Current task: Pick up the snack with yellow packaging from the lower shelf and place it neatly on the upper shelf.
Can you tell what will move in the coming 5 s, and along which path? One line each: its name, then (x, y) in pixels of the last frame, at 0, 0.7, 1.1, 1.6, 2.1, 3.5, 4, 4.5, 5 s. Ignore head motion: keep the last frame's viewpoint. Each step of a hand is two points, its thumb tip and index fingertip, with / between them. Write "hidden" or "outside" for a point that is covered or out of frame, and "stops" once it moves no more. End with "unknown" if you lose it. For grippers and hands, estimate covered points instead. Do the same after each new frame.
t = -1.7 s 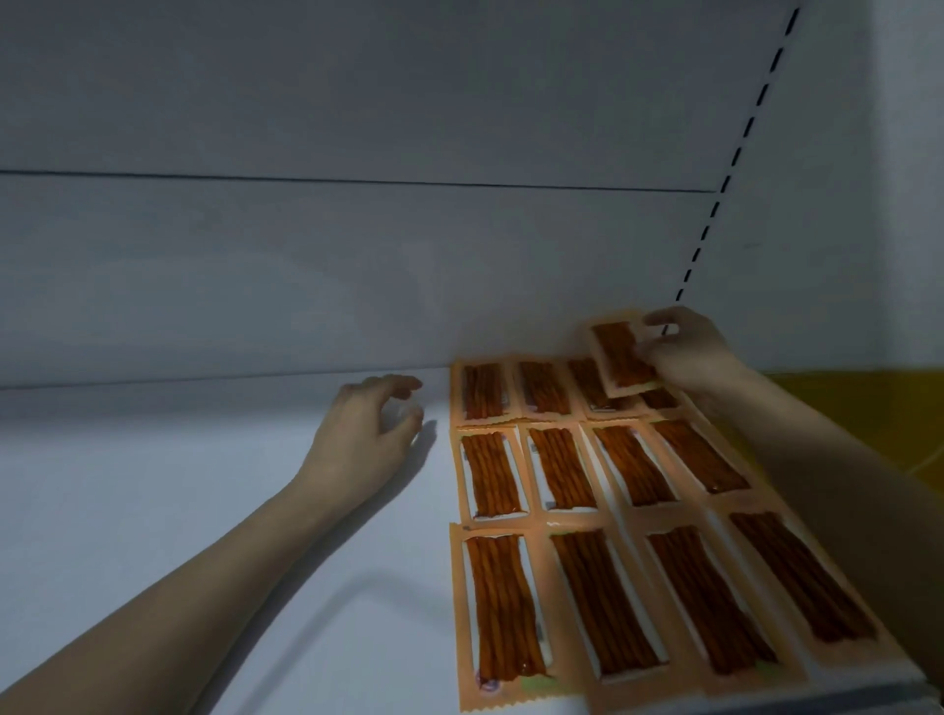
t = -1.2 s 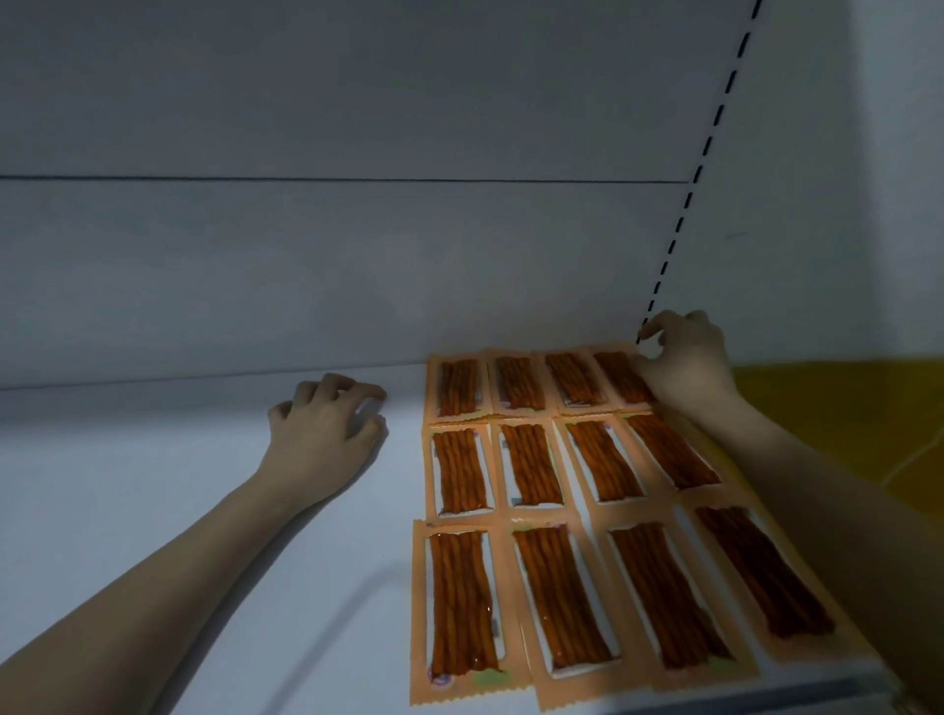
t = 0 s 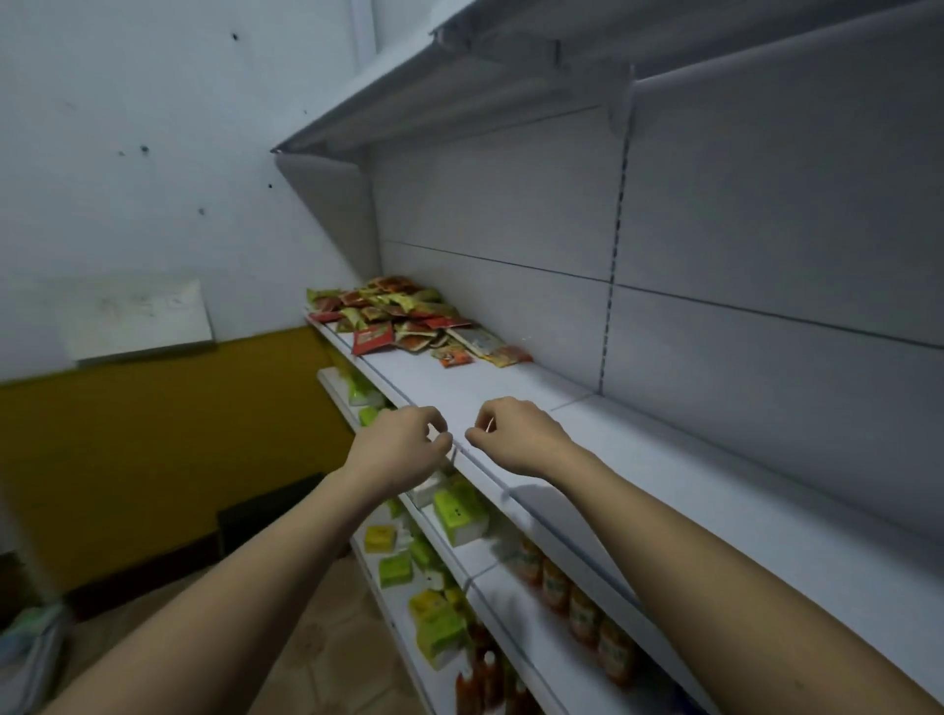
long yellow snack pack: hidden (354, 319) (354, 319) (354, 319) (353, 282) (352, 276) (374, 291) stops
long yellow snack pack: hidden hidden hidden hidden hidden (346, 263) (362, 267) (365, 279) (365, 279)
left hand: (451, 428)/(446, 428) (365, 343)/(366, 346) (325, 333)/(329, 336) (329, 312)/(332, 314) (325, 263)/(334, 270) (328, 285)/(330, 260) (349, 272)/(364, 277) (363, 274)/(377, 279) (363, 274)/(372, 278)
right hand: (467, 428)/(478, 436) (371, 349)/(377, 357) (345, 327)/(346, 334) (346, 315)/(354, 311) (341, 277)/(338, 276) (341, 263)/(343, 266) (358, 269)/(357, 273) (363, 271)/(366, 286) (417, 298)/(416, 302)

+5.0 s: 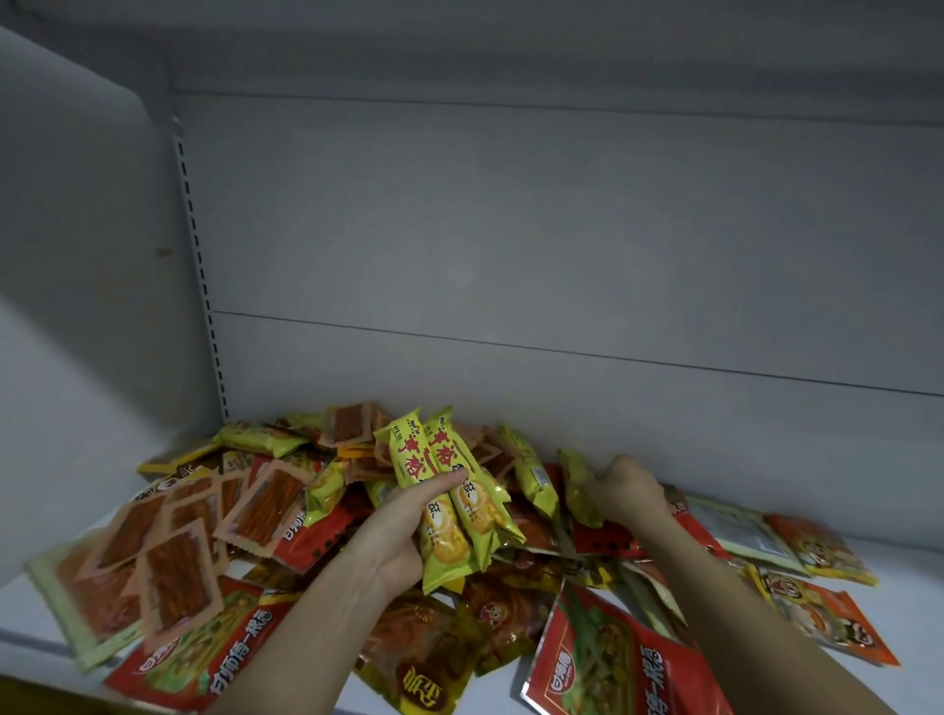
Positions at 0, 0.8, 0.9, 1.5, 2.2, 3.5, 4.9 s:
long yellow snack pack: (425, 498) (456, 491) (449, 491) (404, 477) (395, 464) (870, 672) outside
long yellow snack pack: (466, 486) (491, 498) (482, 497) (475, 488) (466, 478) hidden hidden
long yellow snack pack: (581, 488) (524, 462) (511, 461) (437, 469) (434, 463) outside outside
long yellow snack pack: (528, 469) hidden hidden hidden (522, 462) outside outside
left hand: (476, 476)/(475, 474) (513, 491)/(496, 471) (496, 488)/(490, 473) (420, 447)/(445, 448) (425, 429)/(444, 433) outside outside
right hand: (579, 481)/(602, 496) (546, 514)/(529, 466) (530, 508)/(520, 465) (421, 504)/(435, 452) (524, 470)/(543, 469) outside outside

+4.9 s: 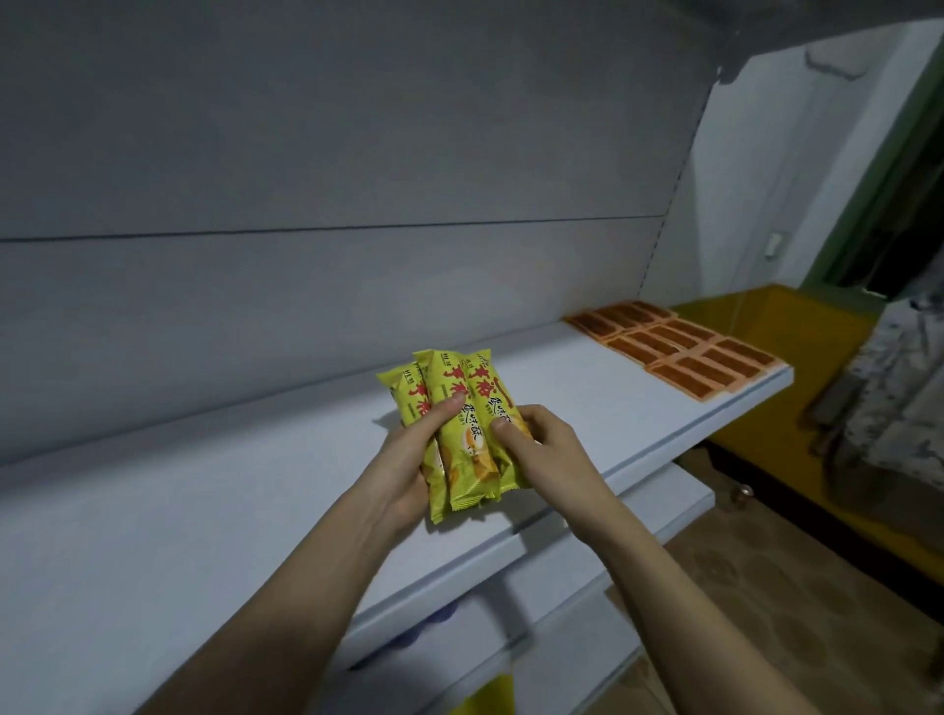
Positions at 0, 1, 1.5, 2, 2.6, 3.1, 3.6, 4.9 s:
long yellow snack pack: (419, 427) (534, 326) (532, 325) (520, 322) (510, 334) (518, 337) (534, 339) (638, 386)
long yellow snack pack: hidden (527, 372) (525, 367) (516, 365) (522, 342) stops
long yellow snack pack: (459, 427) (555, 339) (552, 338) (541, 335) (531, 334) (539, 338) (562, 336) (663, 380)
long yellow snack pack: (499, 416) (577, 327) (584, 322) (606, 322) stops
left hand: (470, 402)/(477, 406) (567, 317)/(553, 329) (558, 317)/(555, 327) (550, 309)/(543, 325) (531, 314)/(533, 322) (552, 316)/(530, 329) (565, 318)/(548, 326) (643, 370)/(623, 359)
right hand: (495, 418)/(493, 422) (576, 338)/(580, 322) (595, 334)/(595, 323) (562, 330)/(554, 317) (566, 339)/(560, 322) (576, 344)/(562, 337) (578, 309)/(566, 305) (660, 366)/(646, 346)

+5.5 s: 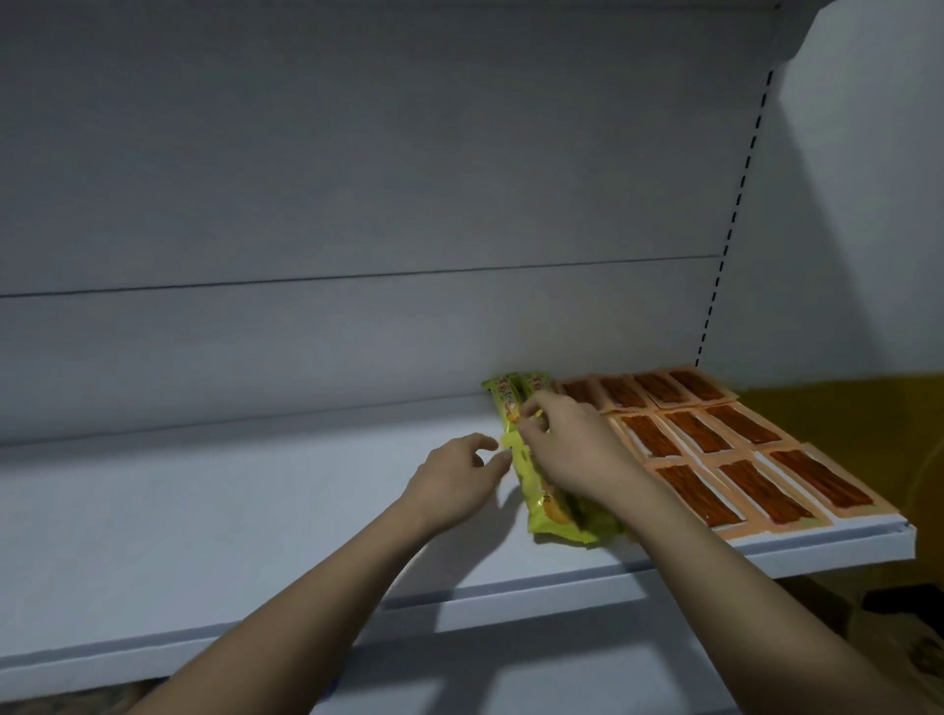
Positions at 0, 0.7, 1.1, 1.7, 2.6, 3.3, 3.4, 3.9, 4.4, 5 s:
left hand: (507, 448)/(500, 444) outside outside outside outside outside outside outside outside outside
right hand: (522, 419)/(520, 419) outside outside outside outside outside outside outside outside outside

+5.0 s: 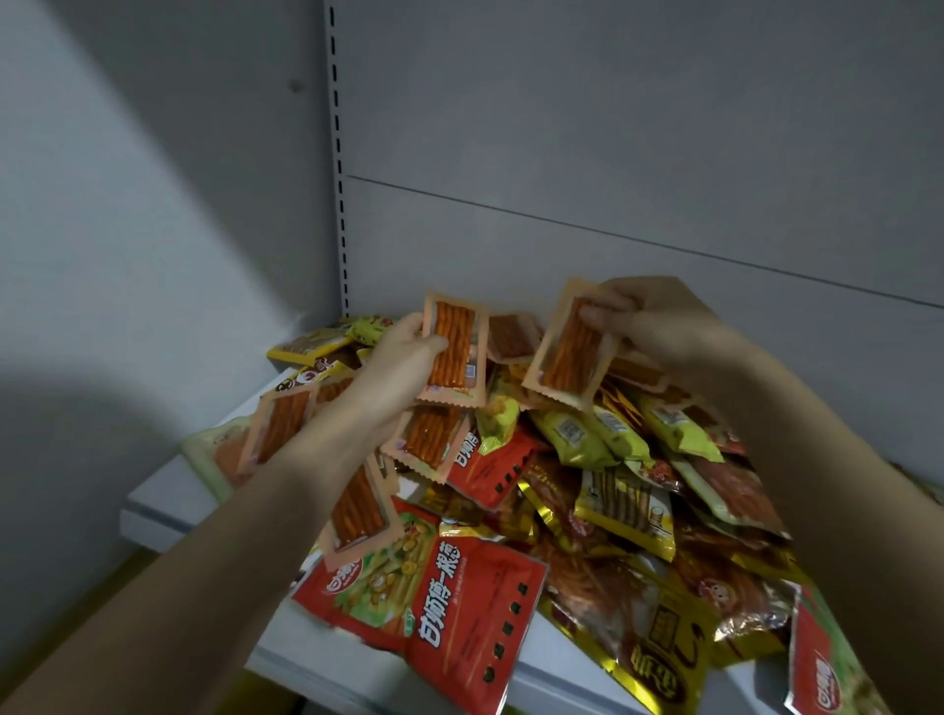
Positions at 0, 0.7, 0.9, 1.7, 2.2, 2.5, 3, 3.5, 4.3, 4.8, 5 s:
orange snack packet: (453, 349) (213, 449) (183, 444) (218, 439) (274, 431) (400, 451) outside outside hidden hidden hidden
orange snack packet: (572, 345) (274, 460) (252, 454) (255, 437) (308, 432) (435, 446) outside hidden hidden hidden hidden
orange snack packet: (356, 506) (348, 495) (347, 493) (306, 442) (357, 442) (466, 455) outside hidden hidden hidden hidden
orange snack packet: (429, 433) (429, 433) (429, 433) (409, 425) (436, 427) (527, 481) outside hidden hidden hidden hidden
left hand: (446, 338)/(463, 328) (250, 461)/(237, 437) (230, 455)/(218, 427) (291, 450)/(264, 425) (344, 446)/(318, 415) (467, 460)/(449, 425) outside unknown
right hand: (583, 314)/(579, 315) (354, 491)/(387, 447) (373, 490)/(384, 460) (391, 454)/(413, 418) (430, 409)/(438, 414) (501, 527)/(502, 529) outside unknown

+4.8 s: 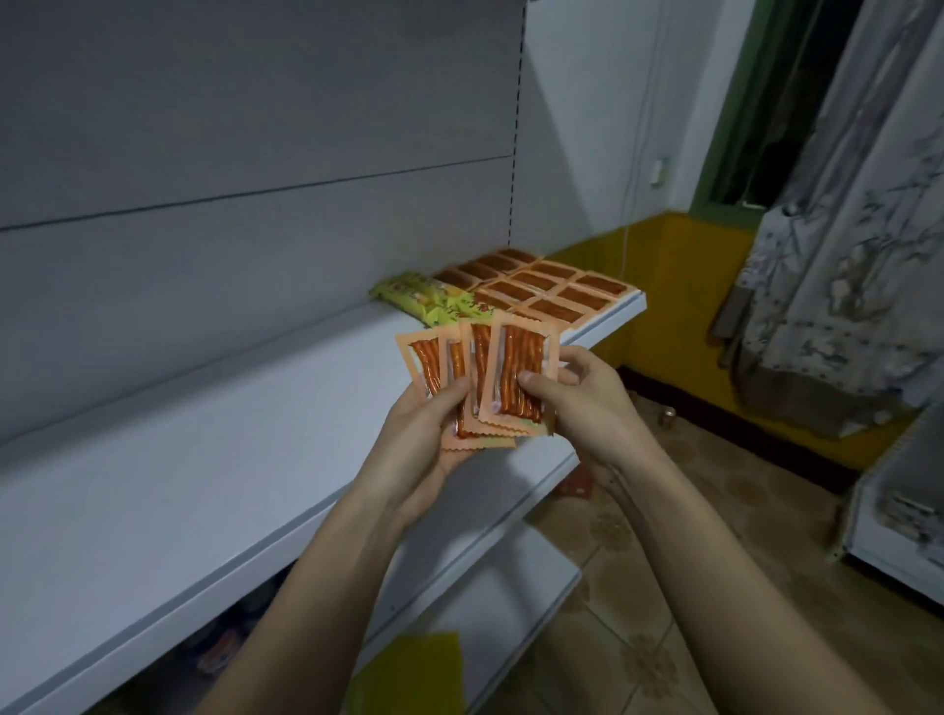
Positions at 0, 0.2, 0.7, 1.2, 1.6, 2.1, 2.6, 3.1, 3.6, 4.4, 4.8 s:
orange snack packet: (426, 369) (457, 320) (436, 241) (510, 224) (540, 218) (547, 213) (558, 213) (574, 230) (569, 234) (585, 243) (578, 253)
orange snack packet: (457, 376) (483, 323) (438, 246) (491, 235) (521, 231) (534, 234) (549, 232) (567, 241) (556, 264) (575, 251) (567, 255)
orange snack packet: (481, 369) (500, 319) (445, 250) (476, 245) (503, 246) (523, 264) (523, 281) hidden hidden (522, 277) (522, 277)
orange snack packet: (521, 372) (530, 324) (556, 249) (501, 294) stops
left hand: (467, 382)/(480, 361) (506, 337)/(500, 318) (438, 262)/(436, 247) (471, 256)/(464, 249) (500, 256)/(495, 252) (497, 252)/(498, 248) (517, 246)/(512, 248) (535, 256)/(531, 254) (529, 264)/(515, 262) (561, 265)/(544, 260) (561, 271)/(543, 268)
right hand: (521, 374)/(529, 358) (527, 327)/(533, 311) (560, 249)/(559, 240) (496, 292)/(490, 277) (500, 235)/(497, 245) (519, 258)/(517, 247) (514, 266)/(518, 262) (550, 245)/(545, 235) (537, 266)/(536, 255) (564, 249)/(555, 241) (556, 261)/(556, 250)

